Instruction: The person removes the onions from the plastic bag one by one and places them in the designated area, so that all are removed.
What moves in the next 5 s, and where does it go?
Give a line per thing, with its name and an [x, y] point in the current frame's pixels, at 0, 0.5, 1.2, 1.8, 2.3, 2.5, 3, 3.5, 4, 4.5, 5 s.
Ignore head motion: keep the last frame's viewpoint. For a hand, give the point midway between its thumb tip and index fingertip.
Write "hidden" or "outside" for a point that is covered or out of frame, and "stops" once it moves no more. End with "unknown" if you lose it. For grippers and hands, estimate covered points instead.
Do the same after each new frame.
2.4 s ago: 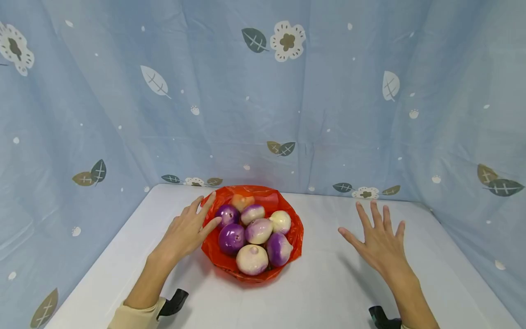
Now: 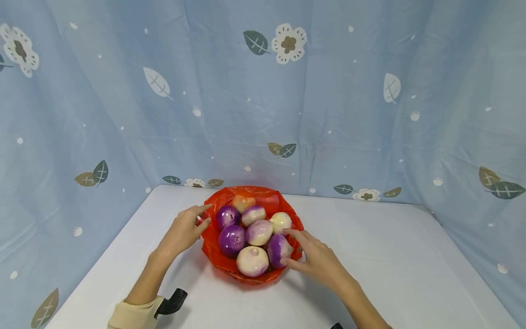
purple onion with a pale end: [279, 250] [279, 251] [280, 251] [280, 250] [281, 248] [282, 246] [285, 243] [288, 238] [298, 230] [308, 224] [313, 219]
right hand: [280, 249] [278, 252] [278, 252] [279, 251] [280, 250] [281, 248] [283, 246] [288, 242] [299, 231] [310, 226] [316, 220]

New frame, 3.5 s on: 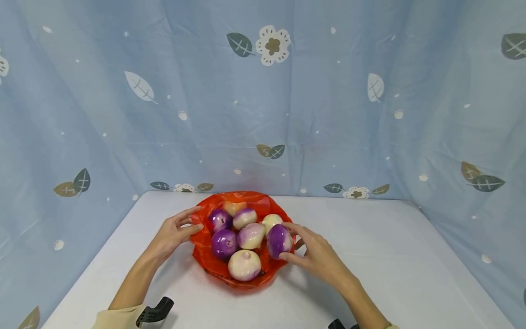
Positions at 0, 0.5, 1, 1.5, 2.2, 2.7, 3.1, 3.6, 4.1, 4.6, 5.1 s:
purple onion with a pale end: [279, 240] [289, 231] [299, 225] [304, 220] [309, 222] stops
right hand: [279, 244] [290, 233] [300, 227] [307, 221] [311, 225] [313, 222] [317, 221] [318, 221] [318, 224] [320, 222] [314, 222]

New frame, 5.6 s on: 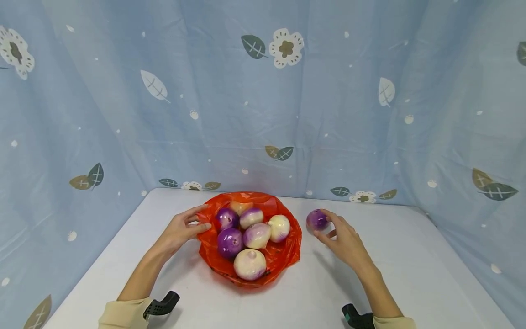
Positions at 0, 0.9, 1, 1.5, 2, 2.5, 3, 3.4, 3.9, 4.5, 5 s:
right hand: [317, 226] [295, 220] [293, 220] [283, 223] [280, 228] [280, 230] [279, 231] [279, 231] [279, 230] [283, 227] [286, 225]

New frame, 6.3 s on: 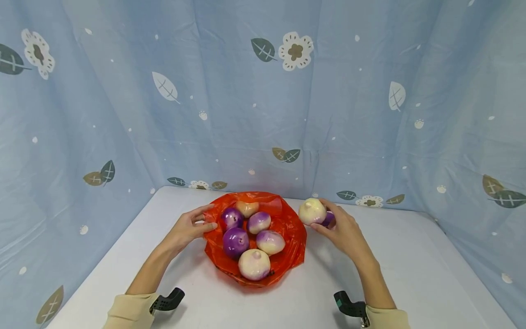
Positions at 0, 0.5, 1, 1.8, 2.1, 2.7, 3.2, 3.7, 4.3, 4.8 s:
cream onion with a purple base: [312, 212] [329, 214] [345, 216] [355, 225] [351, 227] stops
right hand: [315, 216] [333, 217] [350, 220] [360, 227] [355, 230] [355, 232] [357, 233] [363, 232] [364, 228] [357, 223]

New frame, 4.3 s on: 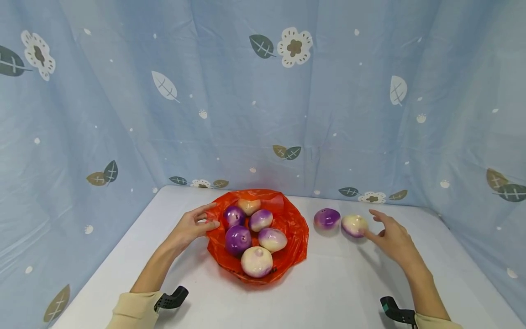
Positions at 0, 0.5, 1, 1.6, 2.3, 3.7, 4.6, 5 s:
right hand: [366, 224] [359, 220] [354, 220] [341, 224] [330, 230] [290, 234] [273, 238] [272, 240]

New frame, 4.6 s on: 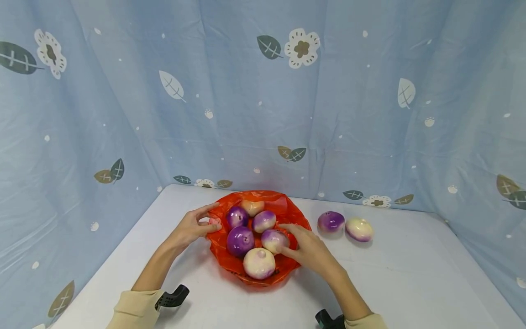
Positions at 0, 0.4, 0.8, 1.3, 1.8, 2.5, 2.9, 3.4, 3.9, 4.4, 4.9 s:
lilac and cream onion: [275, 241] [275, 241] [275, 241] [275, 241] [275, 241] [276, 241] [278, 239] [281, 236] [287, 232] [290, 231] [299, 229]
right hand: [277, 240] [275, 242] [275, 243] [275, 242] [275, 243] [276, 242] [278, 241] [281, 239] [288, 235] [291, 233] [300, 234]

